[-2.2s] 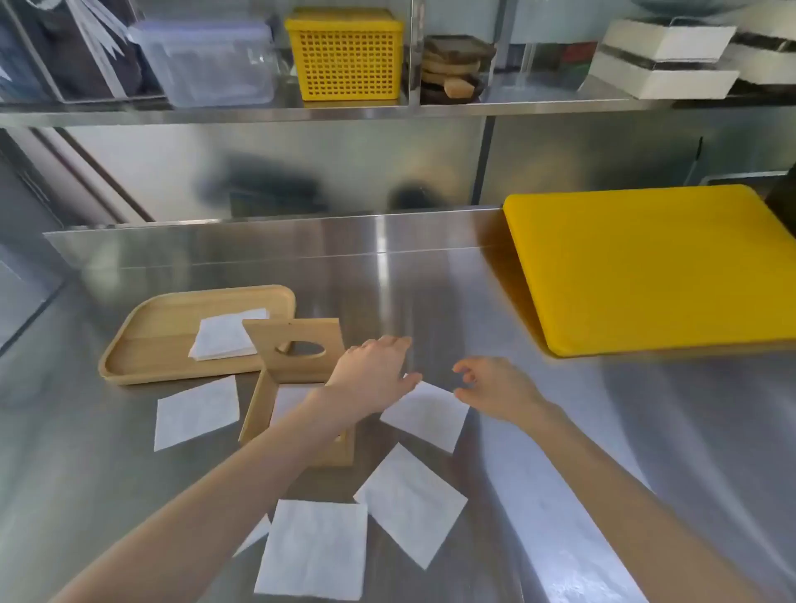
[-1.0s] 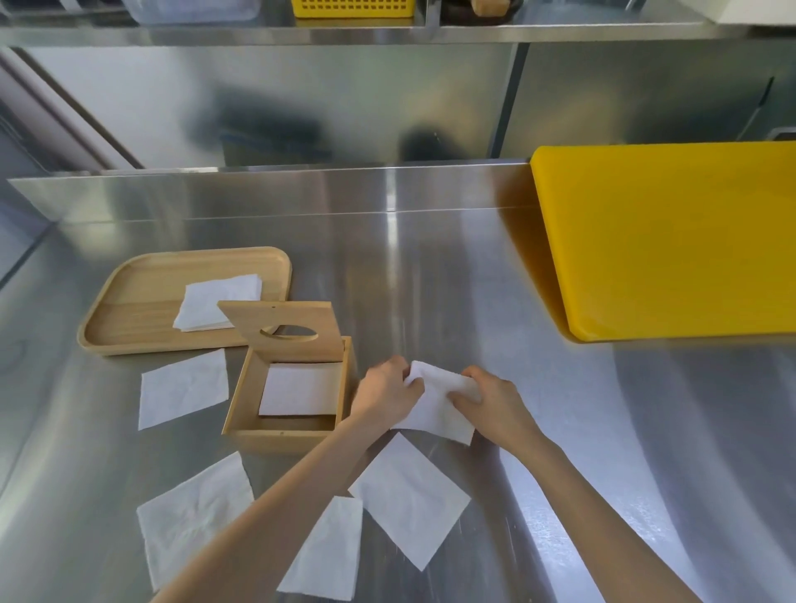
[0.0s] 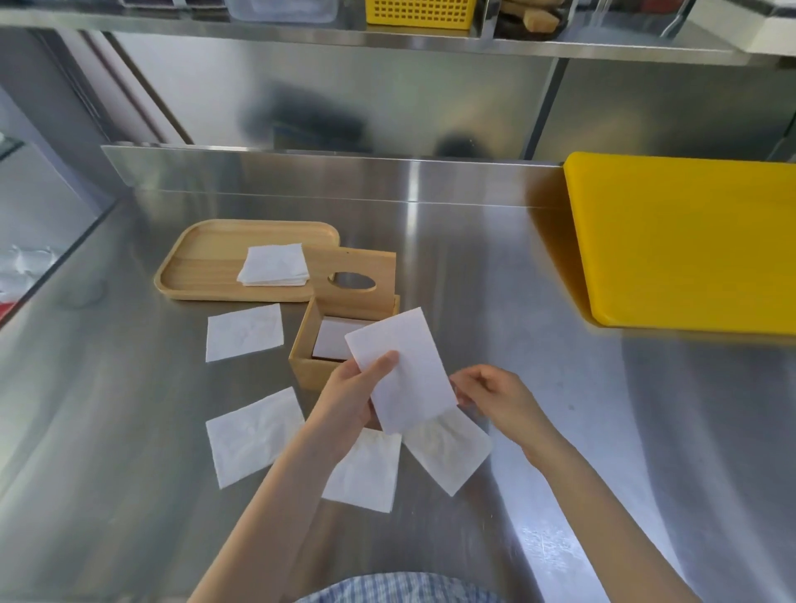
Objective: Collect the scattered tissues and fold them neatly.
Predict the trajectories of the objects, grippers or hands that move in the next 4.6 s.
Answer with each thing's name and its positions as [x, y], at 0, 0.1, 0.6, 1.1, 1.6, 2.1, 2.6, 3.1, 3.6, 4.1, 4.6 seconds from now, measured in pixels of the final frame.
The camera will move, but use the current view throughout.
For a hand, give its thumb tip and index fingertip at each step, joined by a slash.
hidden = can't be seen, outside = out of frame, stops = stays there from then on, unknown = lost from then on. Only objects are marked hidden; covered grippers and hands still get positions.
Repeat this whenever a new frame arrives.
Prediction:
white tissue: [400, 369] [394, 371] [362, 392] [364, 405] hidden hidden hidden hidden hidden hidden hidden
white tissue: [446, 448] [446, 448] [441, 440] [450, 403] [362, 412] [352, 423] [301, 444] [280, 447] [277, 444] hidden hidden
white tissue: [363, 469] [363, 469] [363, 469] [363, 469] [363, 469] [363, 469] [363, 469] [354, 472] [368, 434] [255, 437] [187, 469]
left hand: [396, 350]/[402, 350] [385, 353]/[392, 353] [348, 373]/[360, 374] [349, 389]/[358, 385] [330, 403]/[350, 398] [309, 391]/[344, 397] [285, 435]/[302, 427] [262, 439]/[276, 426] [260, 439]/[271, 426] [240, 433]/[261, 430] [143, 435]/[211, 432]
right hand: [457, 374]/[447, 383] [452, 395]/[455, 391] [448, 422]/[455, 406] [448, 383]/[450, 393] [366, 395]/[364, 391] [354, 400]/[357, 389] [352, 410]/[357, 409] [359, 443]/[364, 424] [372, 418]/[378, 422] [256, 428]/[250, 415] [217, 445]/[223, 434]

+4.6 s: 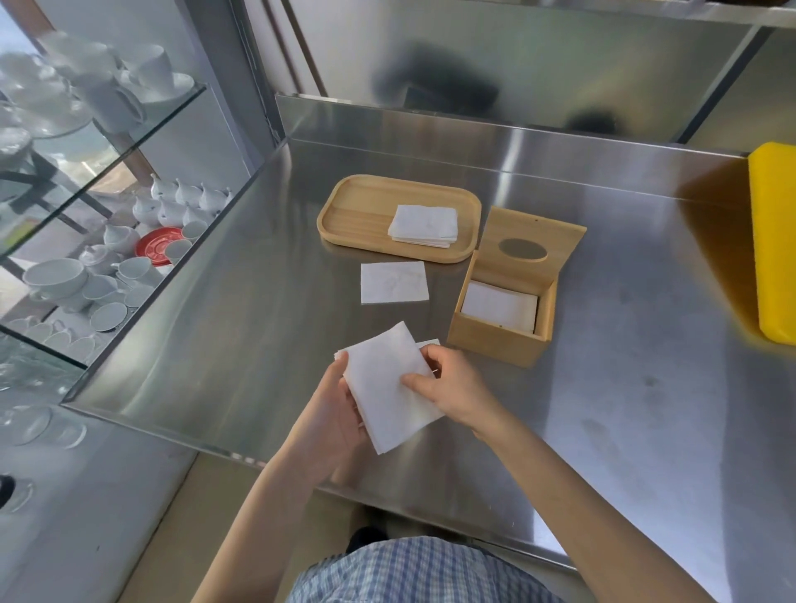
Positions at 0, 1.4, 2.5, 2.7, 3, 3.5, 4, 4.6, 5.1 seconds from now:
white tissue: [391, 387] [314, 351] hidden hidden hidden hidden hidden hidden hidden
white tissue: [429, 348] [408, 379] [348, 355] [349, 354] [340, 343] [330, 319] [329, 328] hidden hidden
white tissue: [394, 282] [394, 282] [394, 282] [394, 282] [394, 282] [388, 279] [372, 279] [332, 339] [344, 343]
left hand: [350, 352]/[395, 362] [321, 351]/[335, 350] [313, 326]/[348, 335] [316, 328]/[349, 338] [327, 337]/[341, 332] [320, 316]/[332, 308] [321, 324]/[333, 316] [327, 323]/[351, 322] [305, 313]/[343, 322]
right hand: [402, 374]/[402, 366] [408, 350]/[408, 343] [352, 341]/[362, 329] [351, 341]/[364, 326] [355, 306]/[367, 304] [398, 284]/[392, 280] [386, 279]/[389, 282] [338, 332]/[330, 322] [353, 336]/[353, 325]

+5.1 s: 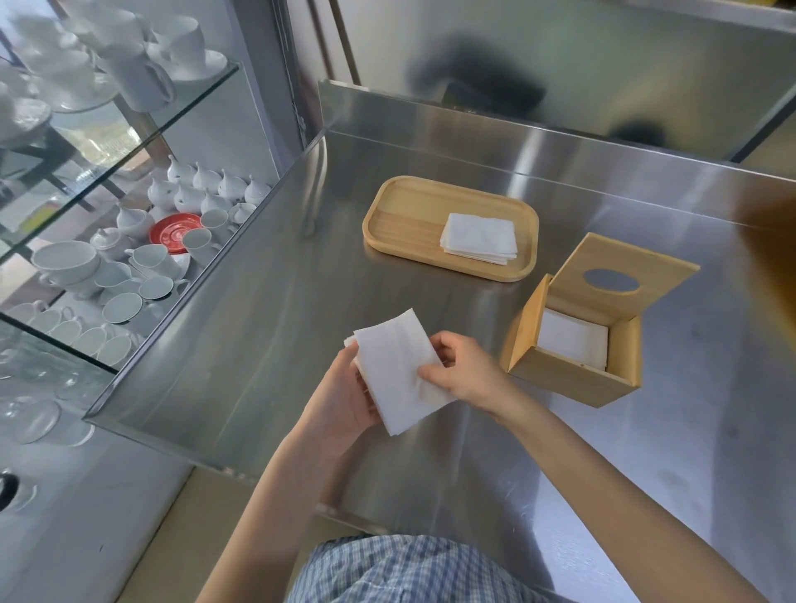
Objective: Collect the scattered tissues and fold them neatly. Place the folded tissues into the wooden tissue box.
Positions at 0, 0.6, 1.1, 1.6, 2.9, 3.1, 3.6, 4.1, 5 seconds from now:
white tissue: [402, 370] [407, 368] [470, 352] [544, 368] [582, 335] [591, 336] [575, 332] [567, 325] [567, 325]
left hand: [366, 338]/[406, 349] [396, 355]/[419, 351] [453, 346]/[474, 338] [512, 338]/[523, 342] [565, 310]/[553, 293] [574, 304]/[569, 287] [568, 340]/[544, 319] [583, 315]/[580, 304] [462, 224]/[449, 220]
right hand: [417, 366]/[415, 353] [421, 359]/[436, 337] [499, 374]/[492, 365] [584, 368]/[579, 360] [630, 321]/[618, 320] [632, 314]/[632, 298] [595, 349]/[585, 338] [596, 331]/[580, 315] [484, 232]/[494, 225]

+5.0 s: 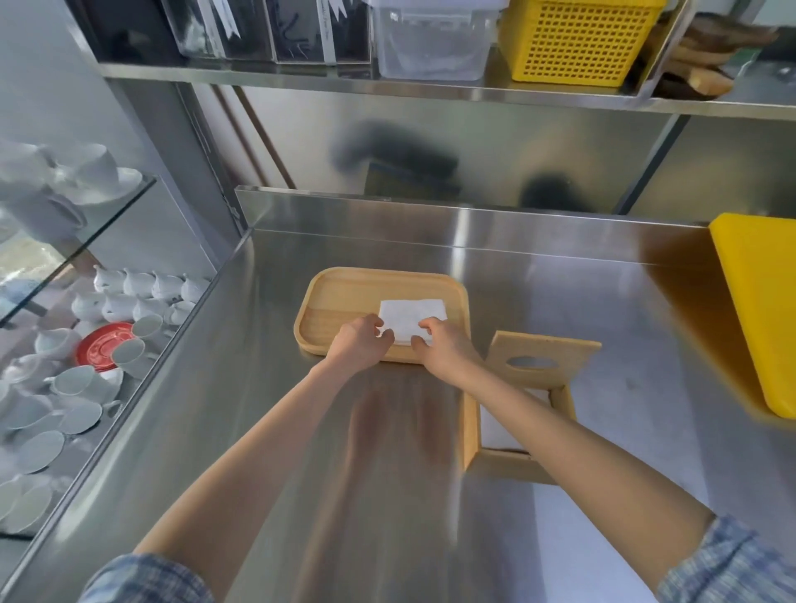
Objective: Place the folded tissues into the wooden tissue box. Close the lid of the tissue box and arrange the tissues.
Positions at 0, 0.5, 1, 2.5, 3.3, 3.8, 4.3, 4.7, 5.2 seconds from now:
stack of folded white tissues: [412, 320] [409, 320] [406, 324] [511, 454] [544, 431] [548, 436] [543, 429] [551, 436] [603, 484]
left hand: [388, 327]/[378, 319] [393, 318]/[366, 321] [395, 323]/[378, 333] [461, 421]/[464, 422] [487, 407]/[488, 389] [507, 404]/[493, 380] [514, 423]/[491, 410] [514, 419]/[501, 413] [517, 351]/[513, 322]
right hand: [412, 333]/[422, 319] [425, 320]/[454, 315] [417, 330]/[441, 314] [541, 420]/[551, 426] [562, 404]/[552, 395] [560, 422]/[557, 405] [549, 434]/[537, 428] [545, 424]/[534, 418] [597, 358]/[593, 339]

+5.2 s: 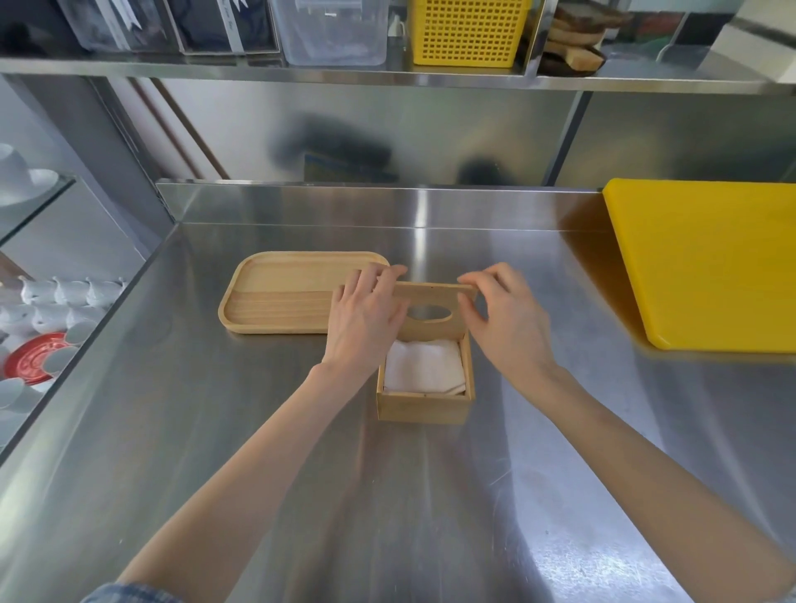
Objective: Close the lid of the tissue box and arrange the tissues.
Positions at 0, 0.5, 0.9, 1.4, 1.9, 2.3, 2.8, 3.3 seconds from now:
stack of folded white tissues: [424, 367] [424, 367] [424, 367] [424, 367] [424, 367] [424, 367] [412, 366] [399, 364]
wooden tissue box lid with oval hole: [428, 310] [428, 321] [425, 345] [424, 357] stops
left hand: [399, 296]/[396, 271] [394, 301]/[399, 295] [394, 371]/[401, 366] [392, 394]/[402, 383] [389, 381]/[393, 365] [396, 360]/[365, 350] [397, 364]/[383, 349] [394, 363]/[386, 349]
right hand: [464, 294]/[463, 279] [467, 304]/[453, 294] [463, 370]/[452, 359] [467, 391]/[455, 377] [460, 385]/[450, 376] [424, 350]/[412, 340] [417, 355]/[424, 359] [413, 354]/[415, 354]

